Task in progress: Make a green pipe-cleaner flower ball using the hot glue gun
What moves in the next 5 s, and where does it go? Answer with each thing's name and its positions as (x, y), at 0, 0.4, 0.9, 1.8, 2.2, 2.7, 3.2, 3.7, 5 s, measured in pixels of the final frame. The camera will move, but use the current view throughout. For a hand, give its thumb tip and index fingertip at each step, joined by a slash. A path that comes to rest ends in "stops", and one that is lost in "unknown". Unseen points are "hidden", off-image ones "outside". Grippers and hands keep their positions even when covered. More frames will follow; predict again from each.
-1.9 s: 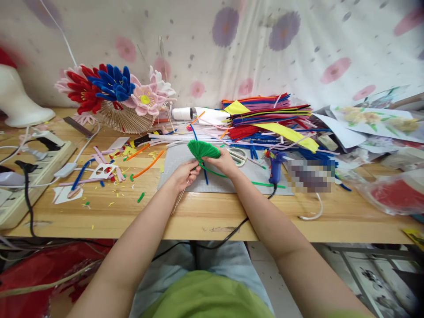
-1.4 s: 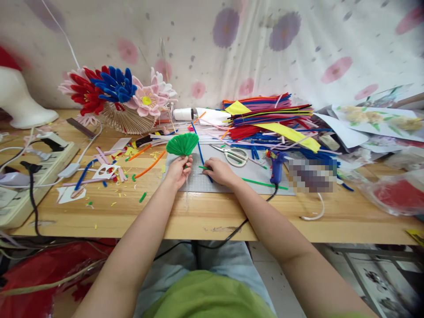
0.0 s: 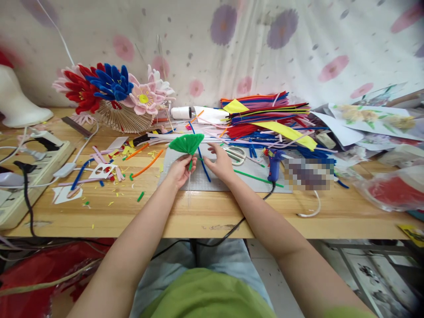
green pipe-cleaner flower: (187, 144) (201, 145) (202, 146) (185, 144) (186, 146) stops
blue hot glue gun: (274, 162) (274, 162) (274, 162) (274, 162) (274, 160) (264, 144) (215, 156) stops
left hand: (192, 157)/(194, 155) (199, 158)/(200, 159) (198, 159)/(201, 160) (185, 157)/(185, 155) (187, 159)/(188, 157) (190, 159)/(191, 157) stops
right hand: (204, 158)/(206, 147) (206, 149)/(206, 147) (208, 150)/(206, 149) (225, 169)/(226, 167) (261, 162)/(269, 160) (251, 150)/(249, 150) (206, 161)/(207, 159) stops

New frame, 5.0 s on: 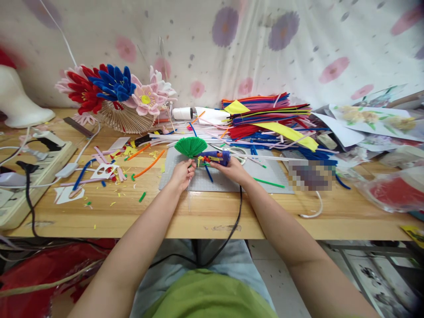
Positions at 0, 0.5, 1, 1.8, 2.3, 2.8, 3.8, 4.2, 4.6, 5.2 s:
green pipe-cleaner flower: (191, 147) (189, 146) (188, 146) (193, 143) (194, 143) (192, 140) (187, 138) stops

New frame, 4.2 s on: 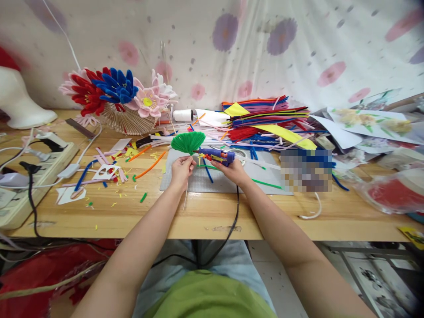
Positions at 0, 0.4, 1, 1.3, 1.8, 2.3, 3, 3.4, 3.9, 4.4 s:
green pipe-cleaner flower: (189, 142) (189, 144) (187, 141) (179, 135) (179, 136) (181, 139) (186, 144) stops
blue hot glue gun: (221, 156) (221, 156) (222, 156) (256, 150) (280, 159) (276, 164) stops
long green pipe cleaner: (254, 181) (254, 181) (254, 181) (254, 181) (254, 181) (254, 181) (257, 179) (241, 169) (239, 166) (233, 159)
left hand: (193, 156)/(190, 158) (194, 157)/(190, 159) (190, 156)/(189, 157) (181, 152)/(180, 153) (182, 152)/(181, 154) (185, 154)/(184, 156) (194, 158)/(188, 160) (192, 155)/(189, 160) (190, 151)/(188, 160) (188, 153)/(187, 160)

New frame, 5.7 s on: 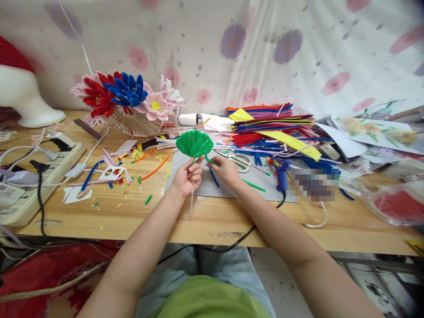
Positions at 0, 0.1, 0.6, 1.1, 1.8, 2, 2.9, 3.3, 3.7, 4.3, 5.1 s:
green pipe-cleaner flower: (194, 144) (193, 142) (183, 125) (185, 126) (226, 100) (226, 98) (197, 113) (190, 121) (184, 120) (193, 107) (195, 118)
long green pipe cleaner: (245, 181) (247, 183) (221, 172) (243, 166) (233, 148) (233, 148) (221, 148) (213, 146) (220, 153) (204, 157) (176, 144)
left hand: (193, 158)/(201, 155) (192, 157)/(199, 152) (197, 142)/(196, 135) (206, 140)/(201, 140) (175, 138)/(175, 157) (182, 142)/(181, 156) (181, 147)/(175, 160) (187, 136)/(187, 144) (182, 138)/(183, 139) (190, 129)/(191, 122) (193, 135)/(191, 135)
right hand: (207, 163)/(208, 164) (207, 165)/(208, 167) (204, 159)/(205, 148) (211, 137)/(211, 141) (232, 109)/(224, 110) (233, 107)/(226, 108) (205, 120)/(204, 118) (197, 126)/(196, 125) (198, 136)/(202, 134) unknown

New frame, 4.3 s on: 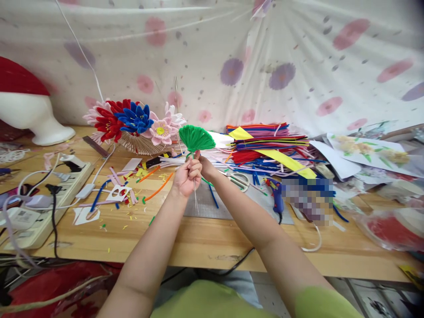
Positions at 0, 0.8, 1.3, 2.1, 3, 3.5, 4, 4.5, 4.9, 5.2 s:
green pipe-cleaner flower: (196, 139) (197, 146) (200, 148) (209, 156) (193, 154) (201, 154) (206, 163) stops
long green pipe cleaner: (205, 180) (179, 167) (177, 171) (172, 178) (232, 169) (232, 191) (226, 202) (220, 213) (216, 218) (213, 213)
left hand: (193, 157)/(194, 152) (196, 161)/(194, 161) (198, 165)/(197, 162) (199, 171)/(200, 168) (188, 167)/(189, 165) (194, 168)/(195, 165) (201, 173)/(195, 164) (200, 172)/(194, 165) stops

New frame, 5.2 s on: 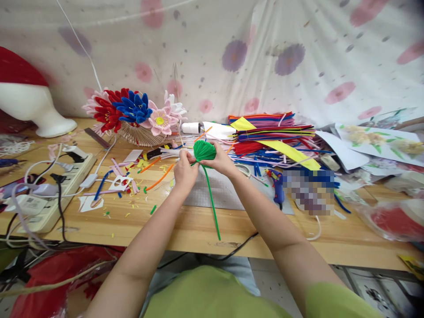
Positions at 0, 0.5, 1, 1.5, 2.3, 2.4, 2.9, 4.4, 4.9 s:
green pipe-cleaner flower: (204, 151) (205, 150) (206, 151) (207, 150) (209, 153) (211, 154) (211, 167) (214, 180) (215, 182)
long green pipe cleaner: (213, 202) (213, 197) (214, 197) (214, 198) (211, 200) (210, 201) (177, 193) (190, 156) (241, 153)
left hand: (198, 163)/(192, 156) (199, 163)/(193, 151) (199, 162)/(193, 148) (201, 162)/(191, 151) (201, 163)/(197, 145) (201, 162)/(201, 142) (203, 161)/(221, 140) (210, 168)/(200, 165) (215, 171)/(211, 163)
right hand: (199, 162)/(204, 144) (200, 161)/(207, 143) (201, 161)/(209, 143) (202, 162)/(208, 143) (206, 165)/(207, 135) (206, 164)/(210, 134) (210, 160)/(215, 137) (215, 173)/(222, 156) (216, 173)/(223, 154)

